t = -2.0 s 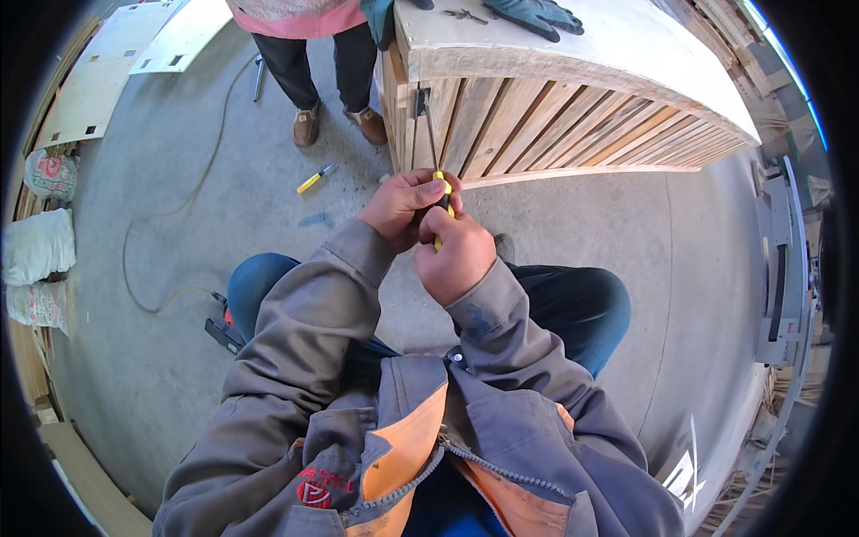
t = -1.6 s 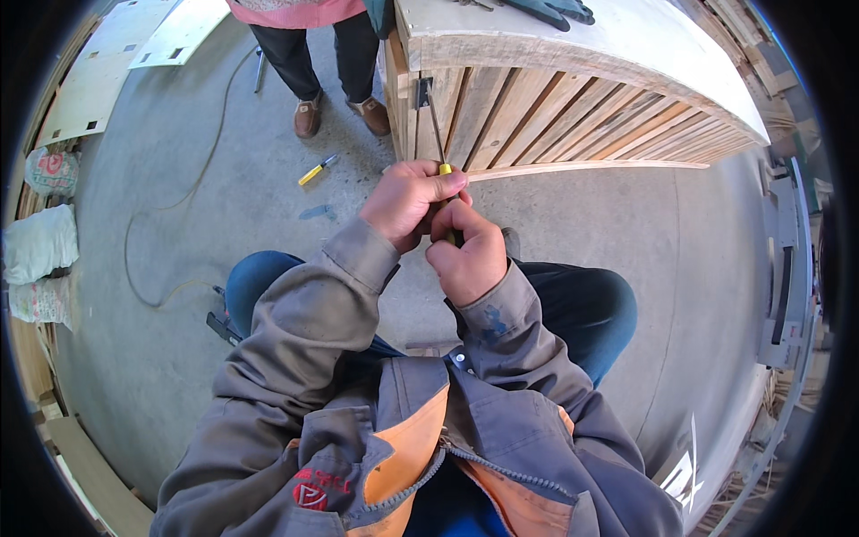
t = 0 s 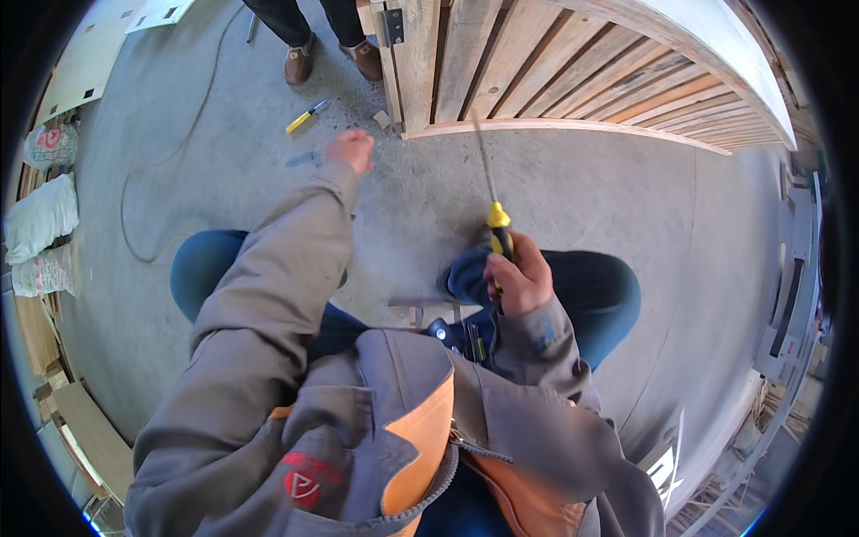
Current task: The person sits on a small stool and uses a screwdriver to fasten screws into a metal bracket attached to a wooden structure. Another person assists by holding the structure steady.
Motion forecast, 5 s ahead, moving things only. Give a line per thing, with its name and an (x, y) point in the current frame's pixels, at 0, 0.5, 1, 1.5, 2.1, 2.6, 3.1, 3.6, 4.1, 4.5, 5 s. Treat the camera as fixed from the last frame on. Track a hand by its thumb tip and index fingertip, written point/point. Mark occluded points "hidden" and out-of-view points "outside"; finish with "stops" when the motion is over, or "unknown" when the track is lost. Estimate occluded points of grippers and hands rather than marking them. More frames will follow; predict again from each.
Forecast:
left hand: (371, 138)/(365, 136) (403, 142)/(389, 141) (411, 137)/(406, 137) (408, 134)/(397, 138) (404, 134)/(391, 125) (409, 135)/(396, 127) (409, 132)/(398, 125) (409, 139)/(396, 137) (424, 125)/(405, 132) (420, 129)/(407, 134) (405, 134)/(403, 136)

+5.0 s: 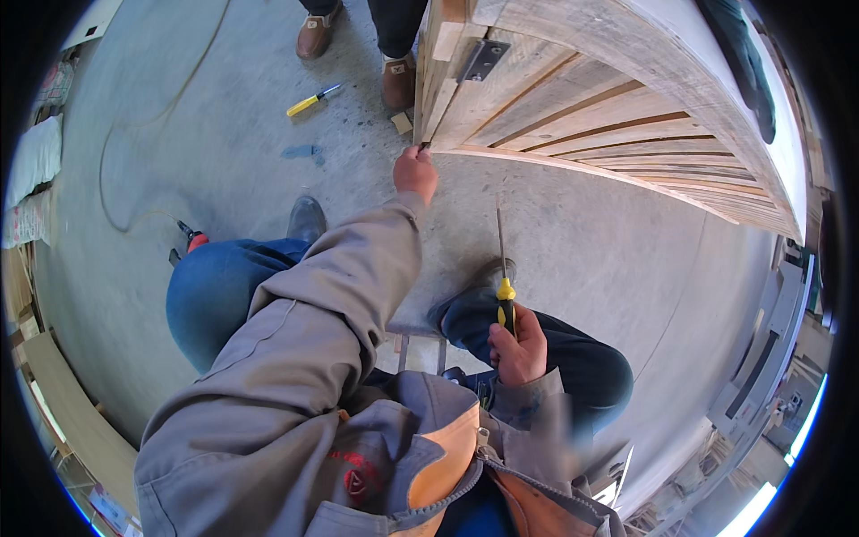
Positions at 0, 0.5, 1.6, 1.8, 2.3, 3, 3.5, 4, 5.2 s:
left hand: (426, 150)/(422, 149) (425, 155)/(422, 152) (405, 152)/(403, 146) (404, 150)/(401, 144) (411, 160)/(407, 151) (433, 157)/(427, 150) (433, 152)/(428, 148) (446, 144)/(436, 147) (417, 153)/(425, 154)

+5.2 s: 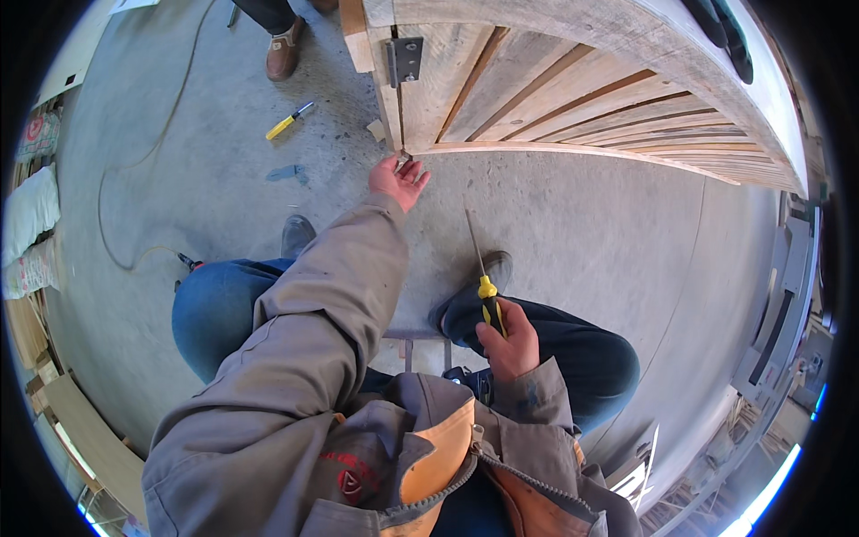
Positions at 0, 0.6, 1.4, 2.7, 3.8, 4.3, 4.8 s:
long screwdriver with yellow and black handle: (485, 277) (483, 280) (505, 285) (493, 275) stops
left hand: (396, 157)/(405, 157) (383, 162)/(381, 159) (379, 157)/(370, 155) (399, 158)/(392, 152) (413, 160)/(407, 154) (413, 157)/(398, 164) (403, 156)/(390, 162)
right hand: (481, 329)/(490, 305) (479, 333)/(491, 306) (503, 342)/(508, 312) (489, 323)/(494, 302) stops

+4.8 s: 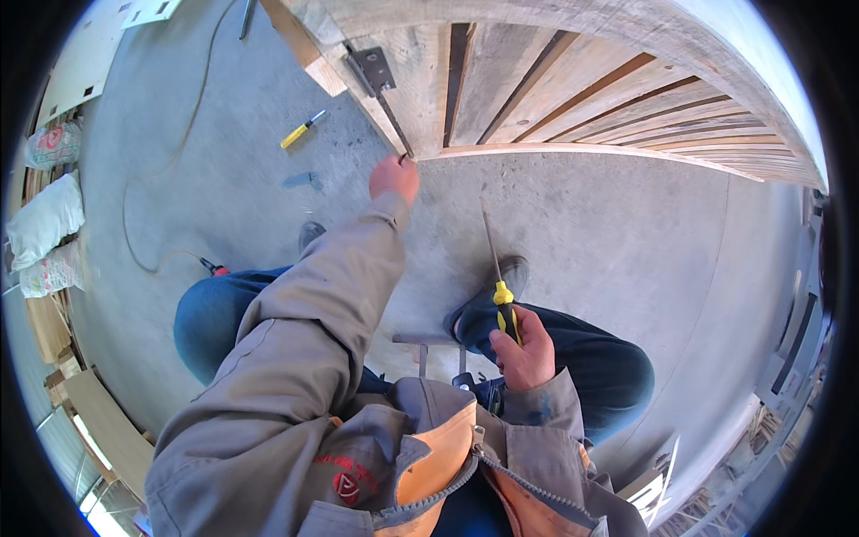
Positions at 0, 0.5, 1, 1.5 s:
long screwdriver with yellow and black handle: (501, 283) (505, 245) (474, 208) (470, 211)
right hand: (496, 335)/(503, 315) (501, 295)/(514, 272) (476, 239)/(490, 226) (475, 239)/(487, 228)

